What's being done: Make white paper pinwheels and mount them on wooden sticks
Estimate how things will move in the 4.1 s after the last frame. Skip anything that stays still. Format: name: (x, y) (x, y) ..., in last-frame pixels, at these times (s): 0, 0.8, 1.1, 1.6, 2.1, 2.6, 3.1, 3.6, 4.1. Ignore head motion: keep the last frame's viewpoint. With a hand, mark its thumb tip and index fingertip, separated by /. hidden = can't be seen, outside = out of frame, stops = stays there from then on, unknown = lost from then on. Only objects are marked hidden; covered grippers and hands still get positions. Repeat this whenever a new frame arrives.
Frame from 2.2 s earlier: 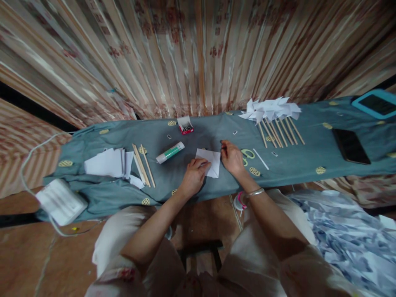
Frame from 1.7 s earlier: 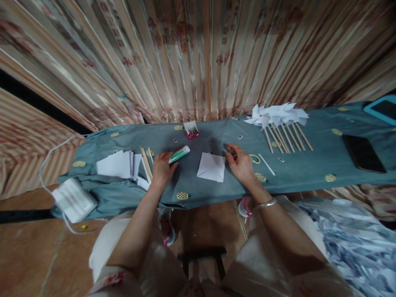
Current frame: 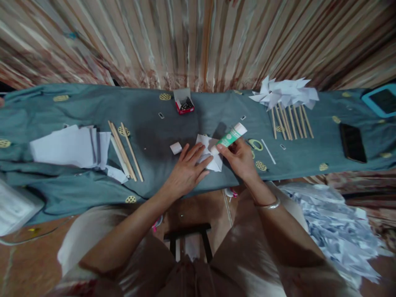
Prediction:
green and white glue stick: (230, 139) (222, 138) (220, 136) (215, 138) (212, 144) (229, 136) (223, 136) (225, 137) (226, 139)
right hand: (216, 146)/(222, 147) (210, 146)/(218, 146) (208, 146)/(215, 144) (204, 150)/(211, 146) (204, 155)/(211, 149) (216, 146)/(222, 145) (209, 146)/(216, 145) (212, 148)/(219, 146) (213, 150)/(220, 150)

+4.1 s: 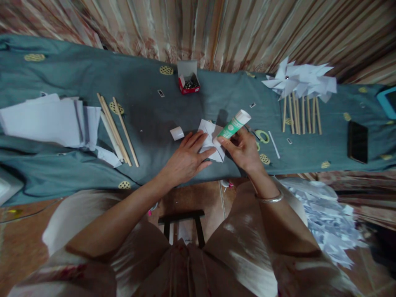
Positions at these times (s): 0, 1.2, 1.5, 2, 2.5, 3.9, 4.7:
green and white glue stick: (233, 126) (226, 128) (225, 126) (227, 122) (230, 123) (227, 131) (224, 122)
right hand: (217, 138)/(225, 138) (211, 140)/(219, 139) (209, 138)/(218, 137) (211, 134)/(218, 134) (213, 135)/(221, 134) (212, 142)/(220, 142) (209, 134)/(216, 133)

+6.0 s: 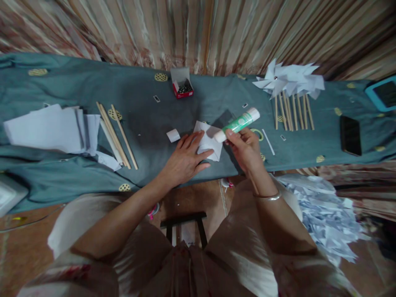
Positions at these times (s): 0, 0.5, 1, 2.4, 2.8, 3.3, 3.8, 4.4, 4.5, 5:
green and white glue stick: (238, 125) (240, 122) (215, 127) (179, 123) (168, 118) (164, 121) stops
white glue stick cap: (173, 135) (173, 136) (183, 134) (161, 132) (156, 131) (148, 129) stops
white paper square for a pinwheel: (207, 141) (207, 141) (207, 141) (207, 141) (207, 141) (207, 141) (209, 149) stops
left hand: (209, 166)/(213, 152) (178, 141)/(174, 126) (186, 141)/(185, 129) (174, 132)/(172, 123) (181, 143)/(180, 127) (205, 158)/(204, 157) (207, 165)/(205, 164) (207, 164)/(208, 164) stops
right hand: (226, 130)/(229, 135) (240, 117)/(235, 124) (215, 127)/(213, 130) (212, 130)/(210, 127) (223, 150)/(214, 146) (224, 155)/(214, 148) (214, 159)/(214, 160) (211, 155)/(211, 156) stops

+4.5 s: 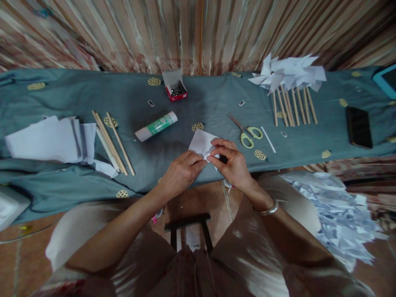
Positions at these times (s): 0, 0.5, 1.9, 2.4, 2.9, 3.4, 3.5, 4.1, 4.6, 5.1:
white paper square for a pinwheel: (205, 150) (205, 150) (207, 150) (207, 150) (197, 148) (195, 146) (197, 148) (202, 157) stops
left hand: (203, 166)/(206, 166) (204, 166)/(207, 165) (204, 165)/(208, 163) (202, 166)/(206, 161) (196, 162)/(195, 157) (194, 162)/(194, 162) (195, 164)/(195, 165) (197, 173)/(197, 171) (198, 175)/(202, 169) (199, 173)/(201, 171)
right hand: (209, 157)/(209, 158) (209, 157)/(209, 156) (227, 150)/(219, 133) (225, 146)/(218, 132) (217, 154)/(208, 146) (215, 162)/(205, 150) (212, 164)/(203, 154) (207, 169)/(204, 170) (205, 165)/(206, 167) (206, 163)/(205, 166)

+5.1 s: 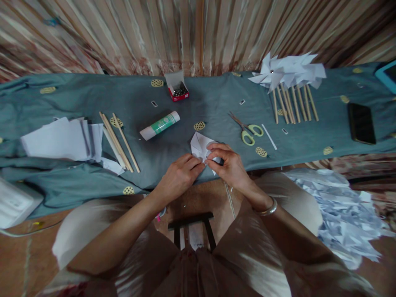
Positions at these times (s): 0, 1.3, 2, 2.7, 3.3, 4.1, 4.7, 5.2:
left hand: (201, 170)/(203, 168) (202, 170)/(204, 169) (201, 169)/(204, 167) (188, 154)/(192, 154) (203, 164)/(201, 163) (199, 169)/(198, 169) (204, 172)/(206, 169) (203, 169)/(205, 167)
right hand: (208, 160)/(207, 163) (207, 161)/(200, 159) (211, 163)/(199, 157) (220, 153)/(212, 144) (215, 157)/(205, 148) (213, 165)/(213, 164) (209, 158)/(209, 159) (207, 156)/(208, 158)

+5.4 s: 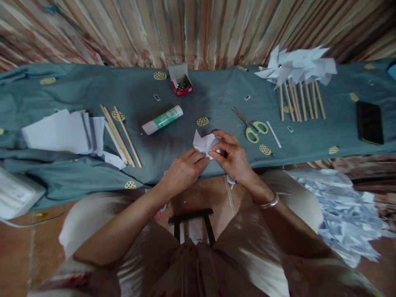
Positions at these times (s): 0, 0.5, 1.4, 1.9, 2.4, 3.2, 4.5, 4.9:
left hand: (205, 165)/(207, 163) (205, 165)/(208, 162) (206, 164)/(207, 163) (206, 163)/(207, 163) (207, 164)/(207, 162) (193, 151)/(197, 150) (205, 165)/(205, 164) (207, 165)/(207, 162)
right hand: (209, 152)/(210, 154) (212, 153)/(212, 154) (210, 152)/(211, 153) (211, 153)/(205, 151) (213, 158)/(202, 152) (226, 148)/(218, 145) (222, 160)/(214, 153) (222, 156)/(208, 154)

